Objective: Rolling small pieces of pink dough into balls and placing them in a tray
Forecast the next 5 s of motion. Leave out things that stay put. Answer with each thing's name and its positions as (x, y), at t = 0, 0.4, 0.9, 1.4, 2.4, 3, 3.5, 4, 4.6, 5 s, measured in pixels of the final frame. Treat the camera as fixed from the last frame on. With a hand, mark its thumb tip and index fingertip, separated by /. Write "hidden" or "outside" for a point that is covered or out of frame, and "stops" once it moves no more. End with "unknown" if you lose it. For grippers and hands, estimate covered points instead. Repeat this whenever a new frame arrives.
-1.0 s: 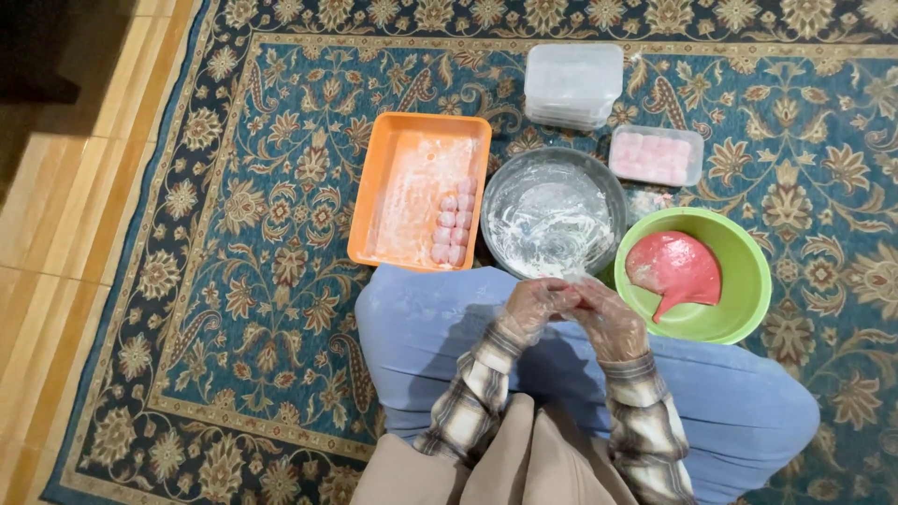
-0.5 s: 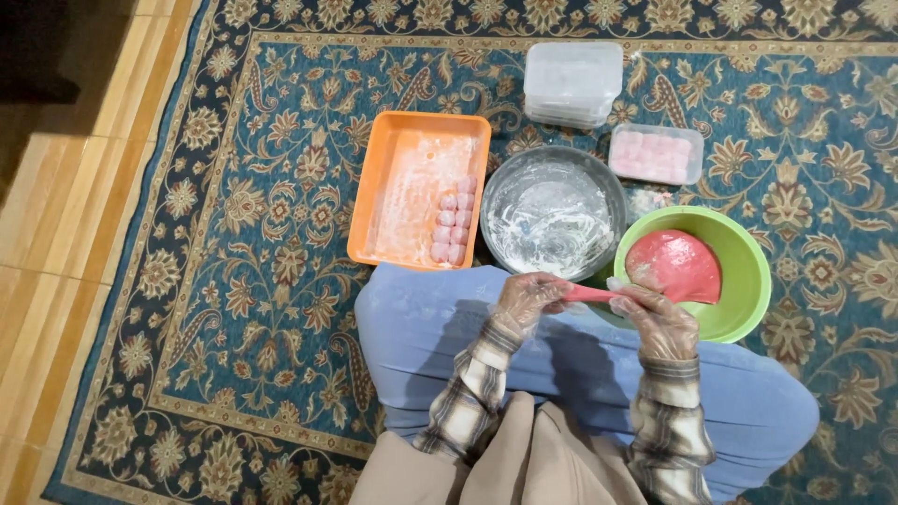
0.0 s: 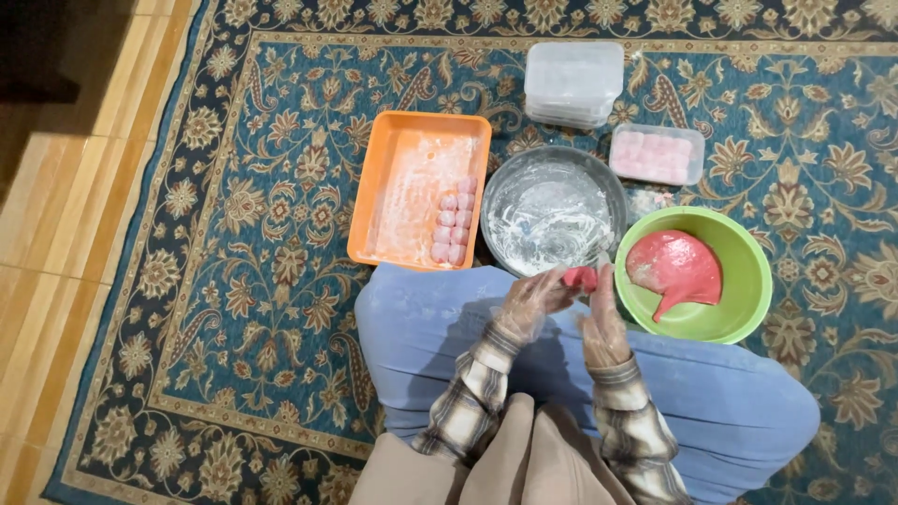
small piece of pink dough: (579, 278) (574, 284) (576, 297) (592, 294) (570, 283) (583, 295) (583, 285) (570, 274) (576, 292) (590, 292)
left hand: (574, 273)/(576, 272) (577, 279)/(575, 276) (585, 295)/(577, 288) (572, 283)/(569, 283) (567, 281)/(563, 278) (575, 287)/(569, 286) (558, 279)/(553, 277) (584, 283)/(575, 270) (583, 290)/(577, 283) (573, 282)/(571, 282)
right hand: (581, 316)/(606, 268) (588, 316)/(617, 271) (580, 313)/(587, 293) (618, 303)/(622, 291) (597, 304)/(612, 271) (592, 303)/(601, 293) (621, 295)/(635, 283) (601, 306)/(583, 280) (578, 309)/(584, 283) (609, 299)/(621, 288)

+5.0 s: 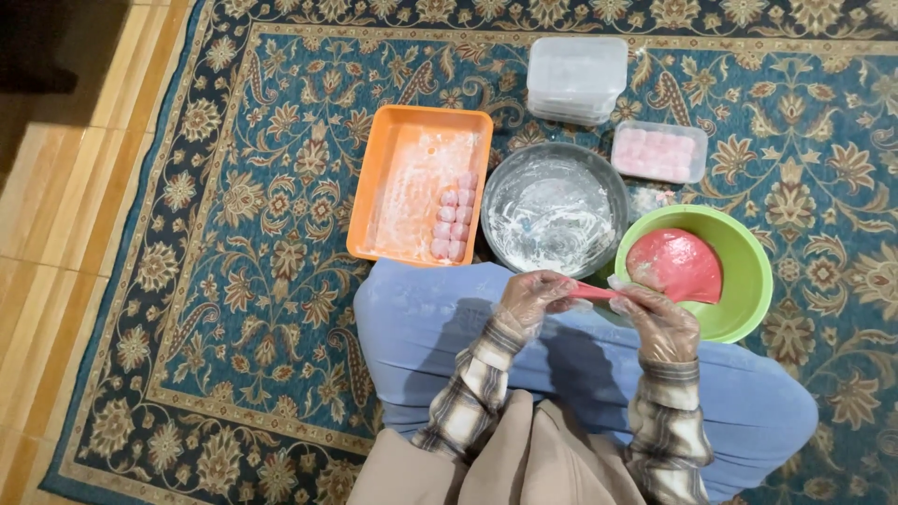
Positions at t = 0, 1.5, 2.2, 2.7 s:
left hand: (574, 281)/(572, 281) (585, 289)/(581, 290) (557, 264)/(566, 272) (574, 277)/(568, 275)
right hand: (609, 299)/(622, 288) (593, 308)/(602, 297) (608, 293)/(622, 274) (591, 315)/(613, 266)

